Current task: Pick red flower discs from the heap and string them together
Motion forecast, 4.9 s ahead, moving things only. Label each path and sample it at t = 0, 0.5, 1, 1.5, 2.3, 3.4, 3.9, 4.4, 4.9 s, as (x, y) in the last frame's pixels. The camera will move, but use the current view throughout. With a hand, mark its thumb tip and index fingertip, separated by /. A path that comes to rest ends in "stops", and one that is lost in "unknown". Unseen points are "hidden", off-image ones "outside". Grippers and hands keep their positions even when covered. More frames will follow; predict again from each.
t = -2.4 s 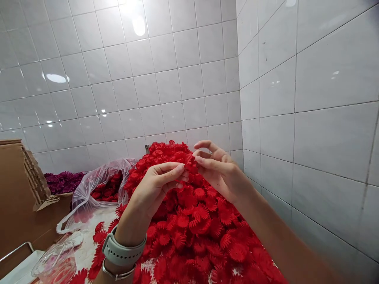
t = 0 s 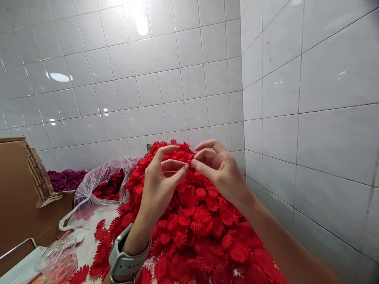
small stack of red flower discs: (189, 162) (193, 161) (195, 163) (194, 162) (192, 161) (185, 159) (177, 154) (183, 156) (200, 156)
left hand: (191, 166)/(181, 150) (193, 167)/(184, 151) (201, 172)/(188, 152) (193, 166)/(185, 153) (192, 160)/(183, 151) (188, 159)/(178, 149) (180, 155)/(169, 150) (183, 158)/(170, 148) (198, 166)/(198, 158)
right hand: (192, 161)/(196, 152) (197, 158)/(199, 149) (195, 156)/(199, 150) (196, 154)/(202, 150) (191, 170)/(200, 158) (216, 152)/(220, 156) unknown

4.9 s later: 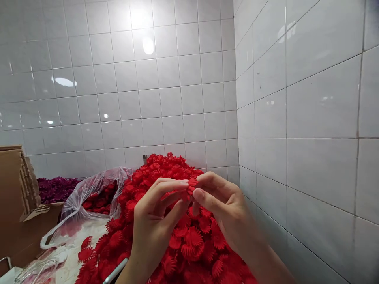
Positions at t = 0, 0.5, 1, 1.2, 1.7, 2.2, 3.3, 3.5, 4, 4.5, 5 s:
small stack of red flower discs: (192, 187) (187, 187) (190, 185) (189, 186) (186, 187) (175, 183) (179, 186) (183, 192) (186, 191) (195, 177) (215, 164)
left hand: (190, 195)/(191, 188) (185, 190)/(187, 183) (184, 190)/(184, 180) (188, 191)/(183, 177) (191, 188)/(193, 208) (182, 181)/(181, 208) (187, 186)/(176, 212) (189, 188)/(169, 217) (181, 182)/(181, 219) (184, 187)/(188, 209) (177, 201)/(179, 200)
right hand: (190, 197)/(194, 193) (189, 199)/(189, 200) (191, 189)/(196, 185) (189, 188)/(192, 179) (189, 186)/(190, 187) (199, 177)/(195, 178) (201, 180)/(201, 177) (189, 193)/(191, 183) (189, 198)/(188, 186) (202, 177)/(207, 168) (218, 163)/(225, 161)

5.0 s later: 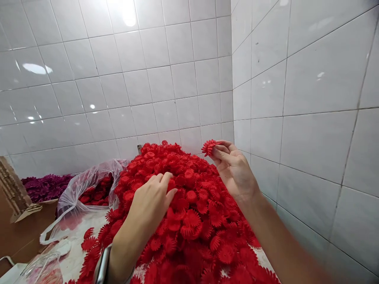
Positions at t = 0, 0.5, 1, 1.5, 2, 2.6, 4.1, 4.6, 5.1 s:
small stack of red flower discs: (209, 148) (207, 150) (191, 163) (178, 171) (179, 168) (177, 179) (184, 176) (184, 183) (181, 178)
right hand: (213, 146)/(220, 143) (209, 150)/(218, 145) (189, 163)/(198, 155) (185, 177)/(179, 170) (181, 176)/(184, 160) (177, 186)/(179, 170) (188, 164)/(198, 199) (184, 169)/(197, 210) (177, 184)/(197, 195)

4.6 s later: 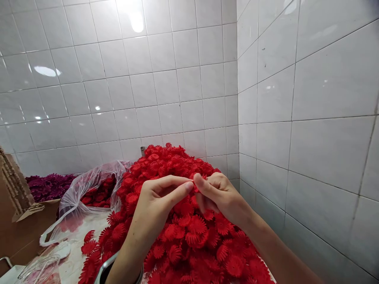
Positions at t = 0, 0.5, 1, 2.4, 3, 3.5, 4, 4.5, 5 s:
small stack of red flower discs: (194, 186) (192, 181) (188, 179) (187, 175) (181, 176) (188, 180) (189, 186) (195, 174) (191, 179)
left hand: (194, 183)/(199, 183) (190, 179)/(190, 190) (187, 177)/(186, 186) (186, 174)/(185, 180) (186, 170)/(188, 184) (189, 177)/(179, 205) (183, 173)/(183, 211) (185, 172)/(186, 183) (192, 180)/(195, 180)
right hand: (195, 172)/(208, 216) (186, 187)/(208, 200) (191, 177)/(202, 190) (190, 169)/(194, 179) (193, 176)/(187, 174) (188, 177)/(191, 176) (187, 177)/(197, 194) (190, 170)/(208, 186) (188, 171)/(201, 193)

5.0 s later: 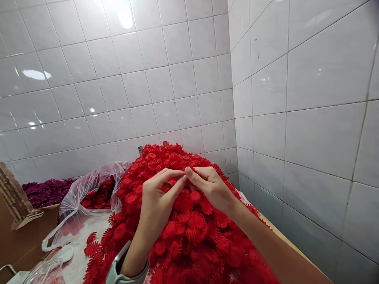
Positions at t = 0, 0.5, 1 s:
small stack of red flower discs: (186, 176) (183, 176) (161, 175)
left hand: (187, 177)/(191, 177) (178, 171)/(179, 172) (162, 167)/(160, 168)
right hand: (182, 169)/(196, 189) (189, 169)/(191, 192) (171, 203)/(178, 217)

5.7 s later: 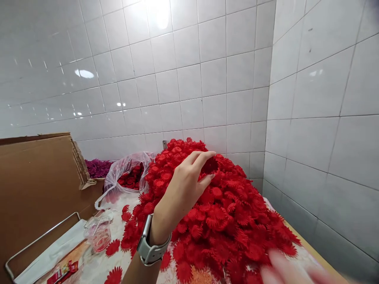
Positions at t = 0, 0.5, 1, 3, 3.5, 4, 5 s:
small stack of red flower discs: (208, 166) (196, 161) (201, 163) (240, 150) (217, 162) (209, 170) (206, 170)
left hand: (211, 173)/(218, 156) (198, 168)/(198, 148) (202, 172)/(201, 148) unknown

